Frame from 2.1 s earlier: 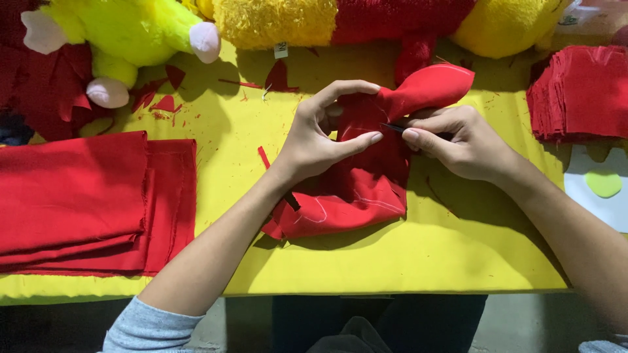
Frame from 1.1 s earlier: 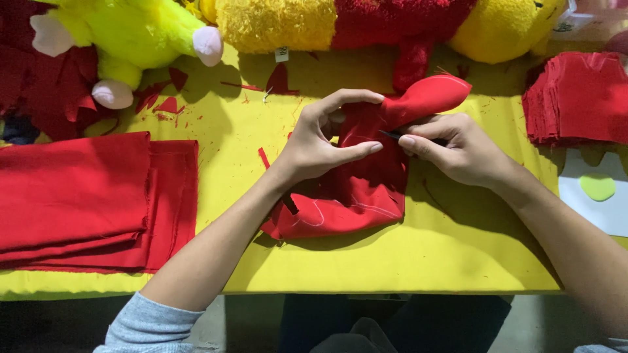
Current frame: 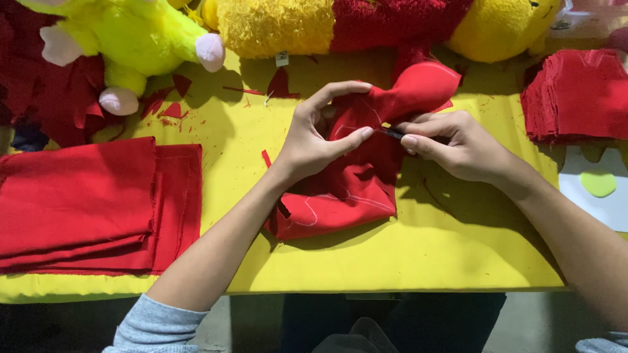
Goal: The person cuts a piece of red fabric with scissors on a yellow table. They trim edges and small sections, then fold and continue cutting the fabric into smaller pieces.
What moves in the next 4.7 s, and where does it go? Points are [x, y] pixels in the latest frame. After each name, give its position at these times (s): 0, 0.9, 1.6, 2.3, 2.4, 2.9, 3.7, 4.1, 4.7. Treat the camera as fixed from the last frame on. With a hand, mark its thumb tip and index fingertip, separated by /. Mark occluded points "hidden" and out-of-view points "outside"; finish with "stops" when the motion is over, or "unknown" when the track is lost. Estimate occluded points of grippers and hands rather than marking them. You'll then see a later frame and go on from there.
small black thread snips: [395, 134] [393, 128] [395, 131] [392, 138] [392, 136] [400, 118] [394, 133] stops
left hand: [371, 130]/[366, 82] [373, 129]/[374, 89] [378, 131]/[378, 90] [380, 137]/[385, 98] [378, 137]/[383, 98] [367, 116]/[360, 75] [372, 124]/[369, 83] [376, 132]/[378, 89] [373, 138]/[379, 96]
right hand: [405, 141]/[389, 126] [408, 136]/[390, 125] [405, 136]/[410, 151] [400, 140]/[414, 158] [401, 139]/[412, 157] [413, 120]/[406, 139] [397, 136]/[390, 120] [400, 134]/[394, 127] [399, 141]/[398, 152]

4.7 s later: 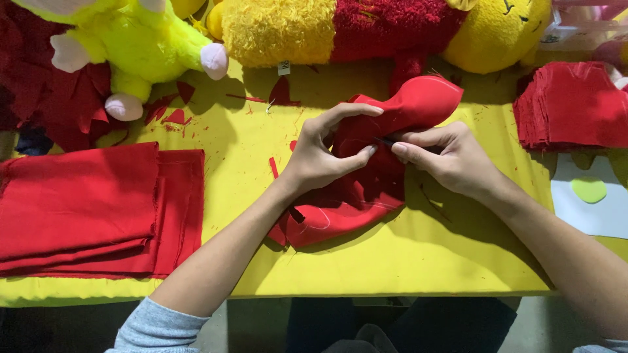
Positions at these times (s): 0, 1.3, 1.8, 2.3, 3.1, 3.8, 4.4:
left hand: [372, 146]/[379, 106] [376, 151]/[381, 108] [378, 153]/[385, 110] [381, 155]/[389, 112] [383, 155]/[386, 106] [382, 157]/[390, 111] [381, 159]/[389, 112]
right hand: [397, 149]/[396, 159] [400, 153]/[398, 165] [397, 155]/[397, 165] [398, 153]/[396, 163] [397, 152]/[401, 168] [392, 154]/[399, 170] [390, 154]/[402, 174]

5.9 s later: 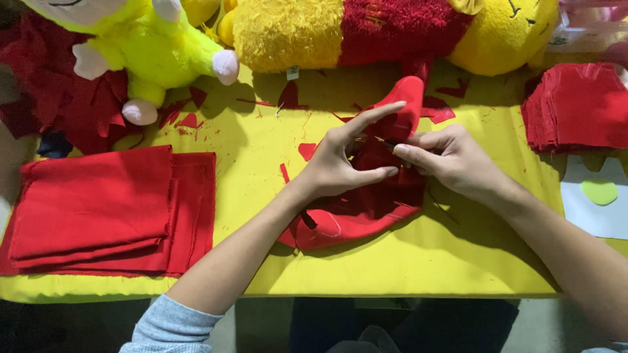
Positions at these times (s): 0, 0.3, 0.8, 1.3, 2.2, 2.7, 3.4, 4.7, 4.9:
red fabric with chalk outlines: [373, 201] [371, 202] [373, 202] [371, 205] [368, 218] stops
cut-out red fabric panel: hidden hidden hidden hidden [412, 89] [416, 120] [409, 197] [377, 130] [384, 124]
small black thread snips: [391, 146] [388, 146] [390, 147] [390, 148] [460, 98] [473, 113] [439, 161] [435, 121] [444, 116]
left hand: [395, 166]/[395, 101] [395, 165]/[393, 97] [393, 168]/[388, 94] [394, 169]/[388, 88] [425, 206]/[435, 134] [372, 135]/[355, 119] [398, 175]/[418, 141] [363, 120]/[354, 92] [365, 123]/[363, 95]
right hand: [403, 155]/[397, 158] [401, 153]/[405, 167] [401, 153]/[405, 167] [400, 155]/[399, 166] [448, 110]/[432, 115] [449, 130]/[456, 136] [427, 188]/[415, 175] [408, 133]/[414, 126] [416, 126]/[423, 123]

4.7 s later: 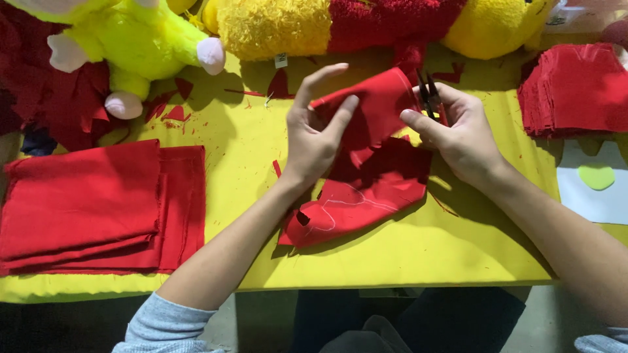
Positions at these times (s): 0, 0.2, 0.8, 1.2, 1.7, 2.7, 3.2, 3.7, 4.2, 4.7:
cut-out red fabric panel: [371, 110] [378, 104] [411, 159] [371, 115] [379, 122] [348, 123] [347, 126] [349, 123] [347, 120] [357, 121]
small black thread snips: [431, 100] [441, 94] [443, 116] [430, 93] [444, 101] [401, 115] [397, 122] [395, 124] [398, 119] [412, 102]
left hand: [357, 100]/[347, 70] [358, 102]/[355, 73] [427, 178]/[423, 88] [382, 109]/[376, 96] [394, 116]/[377, 105] [373, 116]/[353, 100] [375, 121]/[362, 112] [382, 128]/[368, 109] [379, 125]/[366, 115] [382, 125]/[368, 122]
right hand: [403, 113]/[409, 105] [412, 105]/[418, 102] [429, 138]/[432, 131] [425, 97]/[402, 93] [413, 112]/[424, 122] [402, 124]/[393, 111] [403, 127]/[418, 148] [404, 129]/[387, 114] [406, 128]/[394, 116] [417, 90]/[410, 131]

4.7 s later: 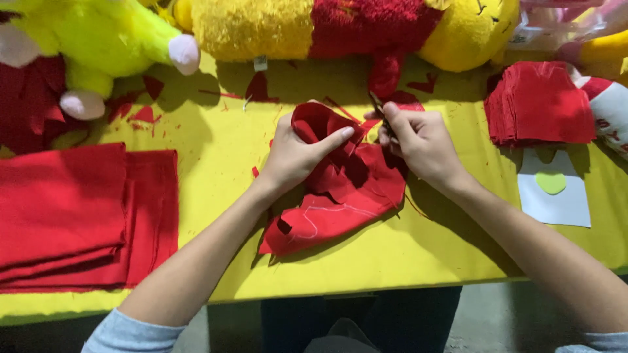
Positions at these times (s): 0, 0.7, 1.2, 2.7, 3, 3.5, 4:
small black thread snips: [382, 112] [366, 124] [366, 127] stops
left hand: [352, 133]/[339, 130] [348, 126]/[330, 109] [349, 126]/[331, 107] [347, 129]/[333, 112] [346, 129]/[331, 112] [347, 128]/[331, 110] [347, 131]/[335, 114]
right hand: [386, 100]/[379, 140] [373, 123]/[362, 136] [373, 132]/[359, 120] [371, 135]/[359, 131] [371, 134]/[357, 129] stops

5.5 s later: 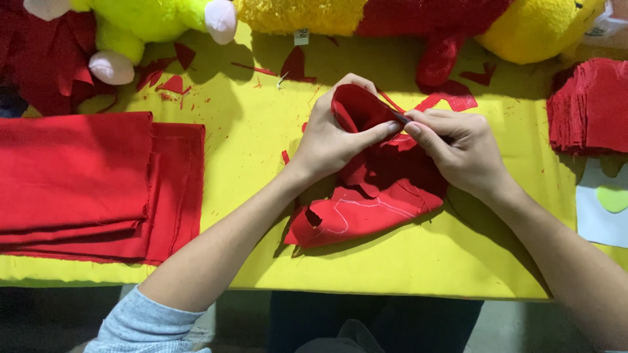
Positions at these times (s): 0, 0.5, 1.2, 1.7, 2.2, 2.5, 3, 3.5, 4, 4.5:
cut-out red fabric panel: [365, 112] [363, 109] [366, 118] [362, 118] [364, 117] [366, 118] [364, 123] [367, 128] [372, 134] [374, 136]
left hand: [392, 125]/[378, 95] [392, 117]/[388, 111] [397, 121]/[395, 121] [395, 120]/[392, 124] [397, 123]/[393, 127] [399, 125]/[395, 130] [395, 130]/[389, 135] [396, 136]/[393, 137] [384, 117]/[383, 133] [385, 123]/[390, 128]
right hand: [412, 125]/[396, 111] [412, 125]/[399, 105] [410, 126]/[396, 110] [410, 126]/[395, 110] [411, 124]/[396, 112] [408, 125]/[394, 118] [402, 129]/[393, 125] [406, 129]/[400, 140] [407, 126]/[407, 135] [407, 126]/[415, 151]

